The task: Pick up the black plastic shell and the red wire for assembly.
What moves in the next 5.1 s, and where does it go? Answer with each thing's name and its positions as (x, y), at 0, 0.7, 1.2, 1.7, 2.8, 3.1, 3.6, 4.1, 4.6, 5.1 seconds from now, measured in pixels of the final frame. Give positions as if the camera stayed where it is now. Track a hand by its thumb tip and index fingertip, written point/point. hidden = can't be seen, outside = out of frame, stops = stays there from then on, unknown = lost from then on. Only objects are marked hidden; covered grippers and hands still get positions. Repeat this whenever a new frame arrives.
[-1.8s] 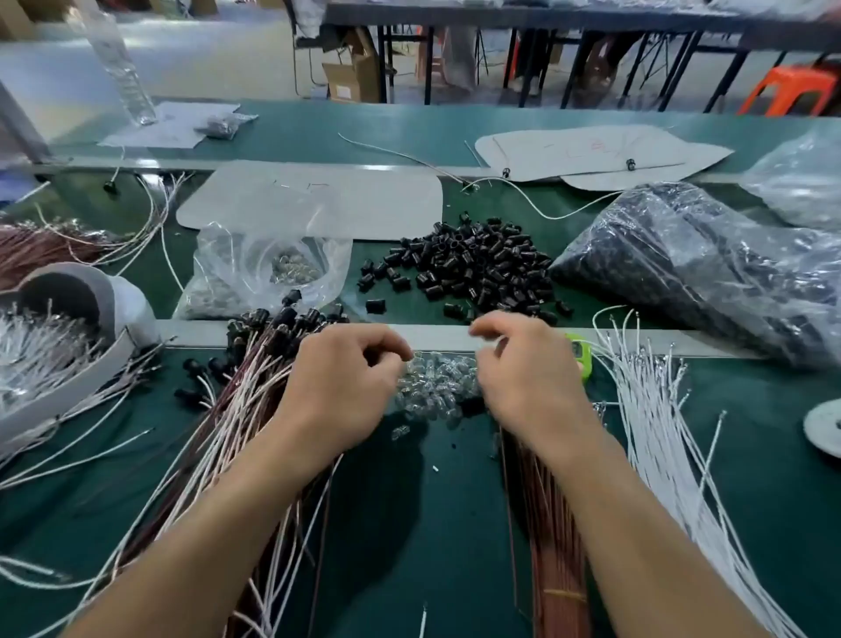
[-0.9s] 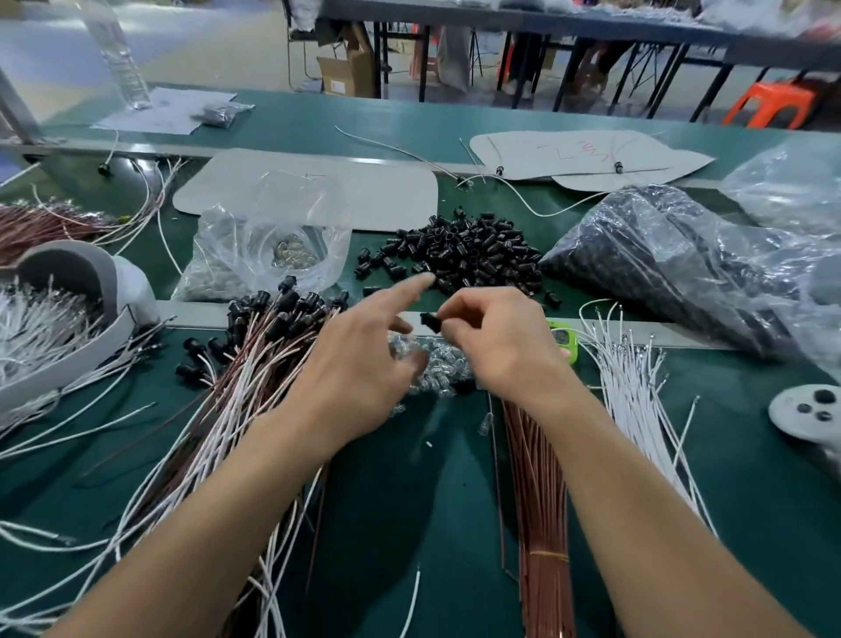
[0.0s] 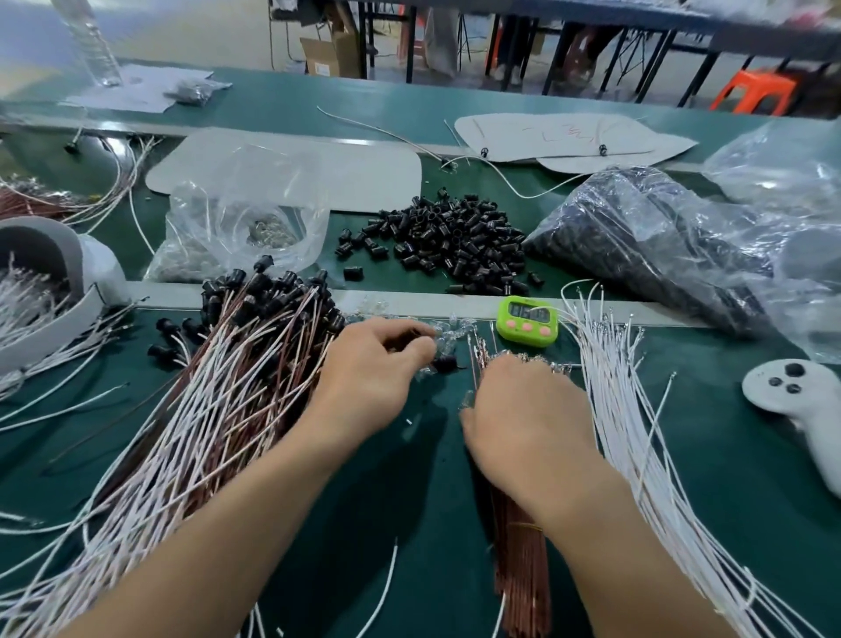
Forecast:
black plastic shell: (401, 342) (410, 361) (420, 373) (415, 372) (410, 363) (410, 364) (415, 366) (413, 360) (415, 365) (421, 359)
red wire: hidden (524, 308) (531, 314) (511, 304) (539, 310) (537, 310) (545, 318) (543, 322) (536, 317) (552, 320)
left hand: (433, 339)/(442, 341) (432, 371)/(430, 351) (432, 386)/(442, 369) (427, 378)/(442, 366) (435, 373)/(429, 350) (432, 374)/(430, 352) (437, 375)/(440, 351) (437, 365)/(437, 347) (443, 373)/(446, 356) (441, 366)/(437, 353)
right hand: (464, 399)/(493, 396) (506, 328)/(505, 333) (495, 326)/(497, 315) (467, 338)/(459, 337) (482, 332)/(477, 326) (479, 334)/(474, 328) (451, 349)/(463, 346) (450, 346)/(463, 349) (448, 345)/(452, 363) (447, 349)/(450, 366)

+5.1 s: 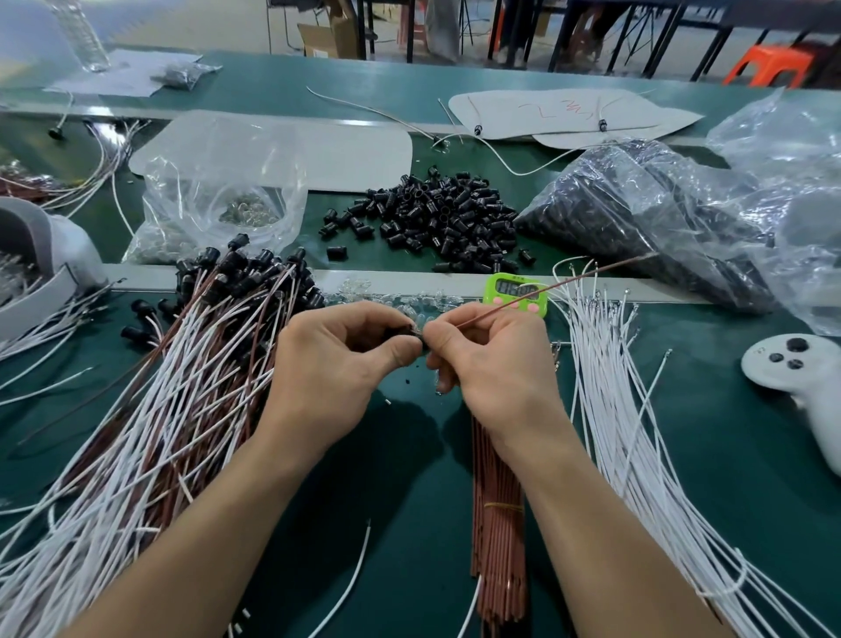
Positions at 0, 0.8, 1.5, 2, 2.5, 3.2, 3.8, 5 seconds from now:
black plastic shell: (399, 335) (392, 342) (396, 361) (388, 344) (390, 335) (394, 337) (408, 335) (469, 310)
red wire: (536, 292) (538, 297) (537, 291) (531, 297) (543, 299) (542, 299) (521, 305) (381, 314)
left hand: (421, 342)/(415, 329) (387, 337)/(415, 330) (417, 349)/(428, 340) (417, 351)/(421, 335) (420, 345)/(417, 317) (425, 349)/(416, 317) (418, 351)/(425, 317) (348, 320)/(360, 306)
right hand: (428, 326)/(430, 342) (450, 315)/(450, 328) (436, 326)/(444, 346) (435, 322)/(443, 339) (449, 307)/(452, 322) (434, 314)/(436, 328) (441, 303)/(448, 328) (479, 293)/(476, 300)

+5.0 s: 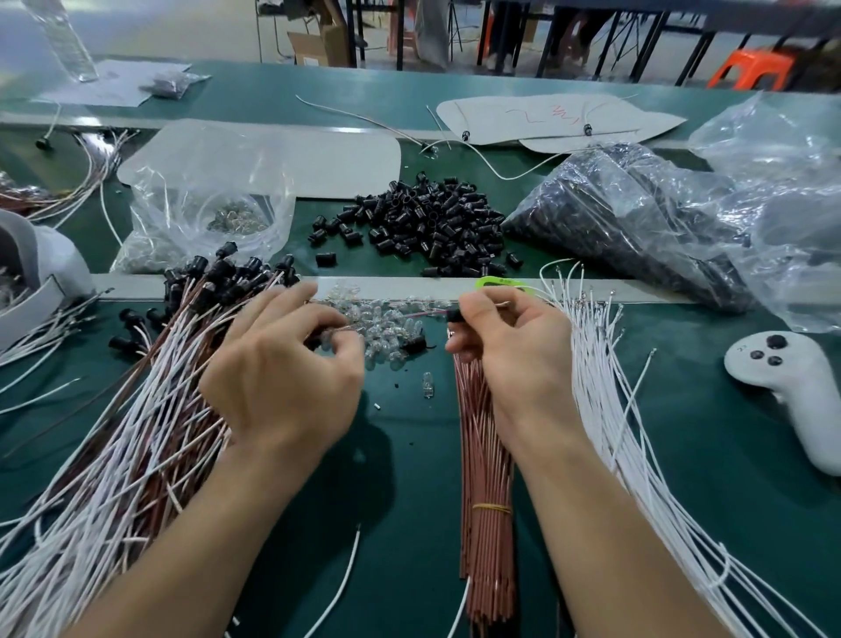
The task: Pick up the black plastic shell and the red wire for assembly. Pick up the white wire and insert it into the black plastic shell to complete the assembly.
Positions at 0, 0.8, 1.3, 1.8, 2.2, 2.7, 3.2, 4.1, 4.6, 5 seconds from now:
black plastic shell: (455, 314) (413, 341) (418, 340) (420, 359) (420, 360) (411, 350) (411, 355) (391, 313) (395, 325) (399, 329)
red wire: (368, 320) (371, 356) hidden hidden hidden hidden hidden (362, 392) hidden hidden
left hand: (334, 326)/(347, 312) (406, 349)/(414, 330) (417, 349)/(424, 333) (419, 358)/(441, 358) (426, 369)/(440, 353) (426, 372)/(424, 343) (427, 368)/(428, 342) (391, 330)/(399, 312) (398, 339)/(400, 315) (402, 342)/(404, 316)
right hand: (465, 297)/(462, 304) (430, 325)/(429, 319) (421, 333)/(422, 326) (442, 305)/(435, 330) (440, 309)/(432, 327) (418, 357)/(424, 347) (377, 361)/(385, 359) (412, 338)/(413, 338) (568, 414)/(600, 416) (573, 396)/(599, 425)

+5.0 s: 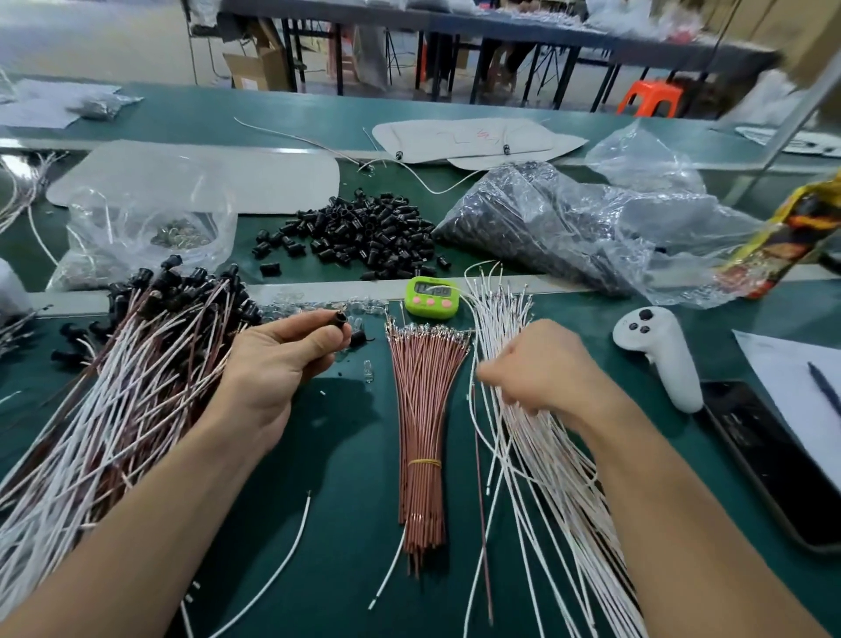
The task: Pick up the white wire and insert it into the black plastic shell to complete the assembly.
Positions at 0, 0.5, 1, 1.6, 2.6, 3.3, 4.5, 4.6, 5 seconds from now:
black plastic shell: (338, 320) (339, 319) (334, 312) (340, 316) (312, 302) (349, 330) (346, 335) stops
white wire: (486, 428) (481, 361) (455, 284) (371, 311) (440, 252) (465, 251) (458, 273) (457, 268) (451, 268)
left hand: (341, 330)/(341, 308) (340, 331)/(343, 315) (334, 323)/(333, 311) (337, 326)/(352, 320) (314, 313)/(320, 301) (353, 341)/(354, 329) (356, 348)/(350, 321) (355, 347)/(349, 318) (348, 341)/(344, 319)
right hand: (490, 369)/(512, 390) (526, 241)/(528, 236) (488, 142)/(488, 135) (380, 216)/(374, 209) (372, 311)/(361, 315) (406, 289)/(397, 297) (381, 316)/(382, 323) (379, 319)/(379, 325) (372, 321)/(372, 331)

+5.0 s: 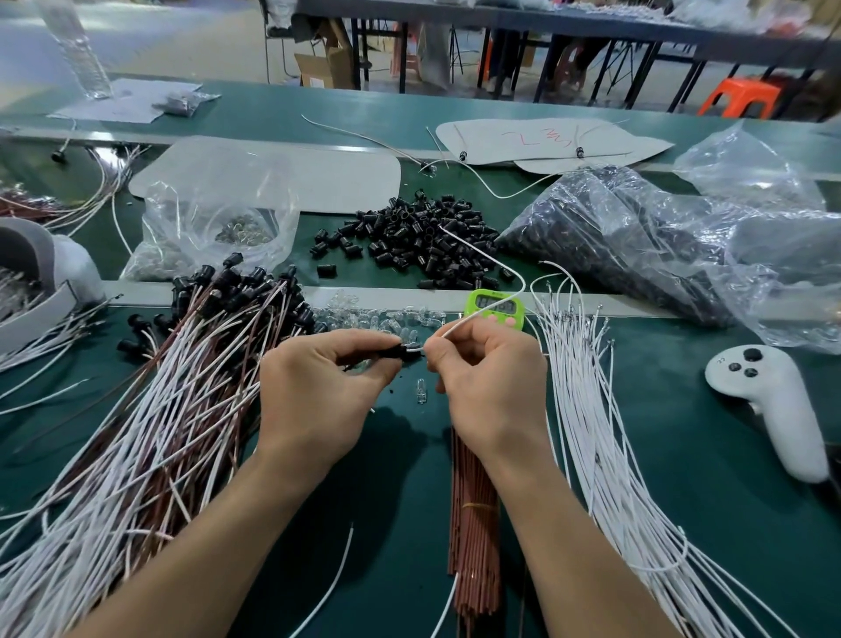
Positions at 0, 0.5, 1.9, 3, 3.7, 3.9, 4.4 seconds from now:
white wire: (523, 285) (522, 280) (538, 309) (532, 313) stops
left hand: (402, 358)/(401, 335) (404, 360)/(406, 335) (407, 339)/(417, 357) (411, 369)/(408, 337) (413, 365)/(408, 336) stops
right hand: (429, 338)/(429, 350) (433, 333)/(429, 343) (439, 323)/(438, 341) (423, 340)/(429, 359) (451, 326)/(455, 341) (442, 329)/(451, 348) (443, 327)/(448, 348)

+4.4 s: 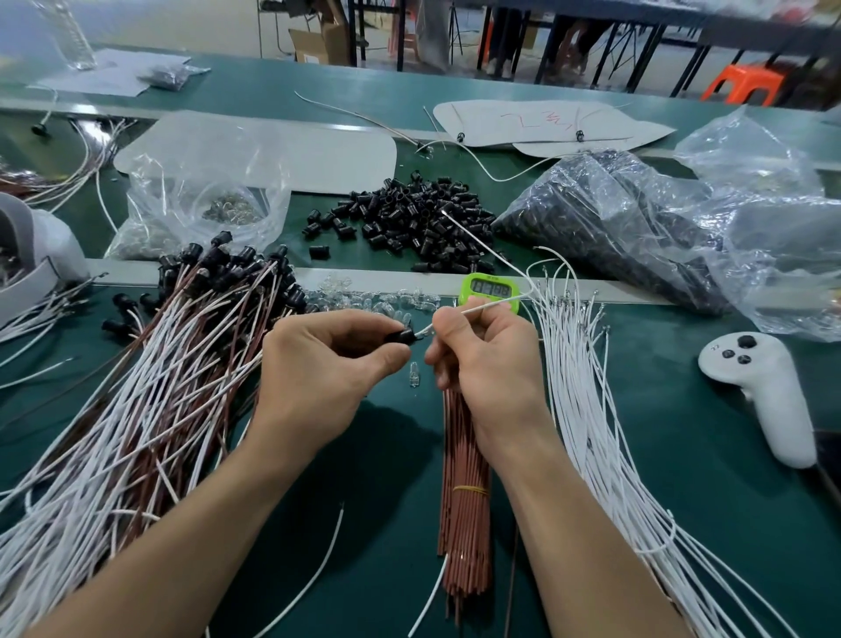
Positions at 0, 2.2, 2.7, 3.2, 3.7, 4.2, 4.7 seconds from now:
black plastic shell: (401, 338) (479, 333) (405, 358) (387, 355) (393, 338) stops
red wire: hidden hidden (436, 453) (430, 474) (413, 473) (411, 475) (419, 473)
white wire: (528, 293) (321, 488) (262, 521) (250, 535) (254, 536) stops
left hand: (410, 347)/(404, 321) (161, 262)/(164, 223) (403, 338)/(406, 320) (380, 322)/(384, 322) (374, 315)/(382, 313) stops
right hand: (437, 309)/(443, 331) (465, 316)/(454, 329) (394, 382)/(390, 352) (386, 381)/(386, 371) (390, 358)/(412, 343) (396, 355)/(399, 338) (402, 351)/(401, 315)

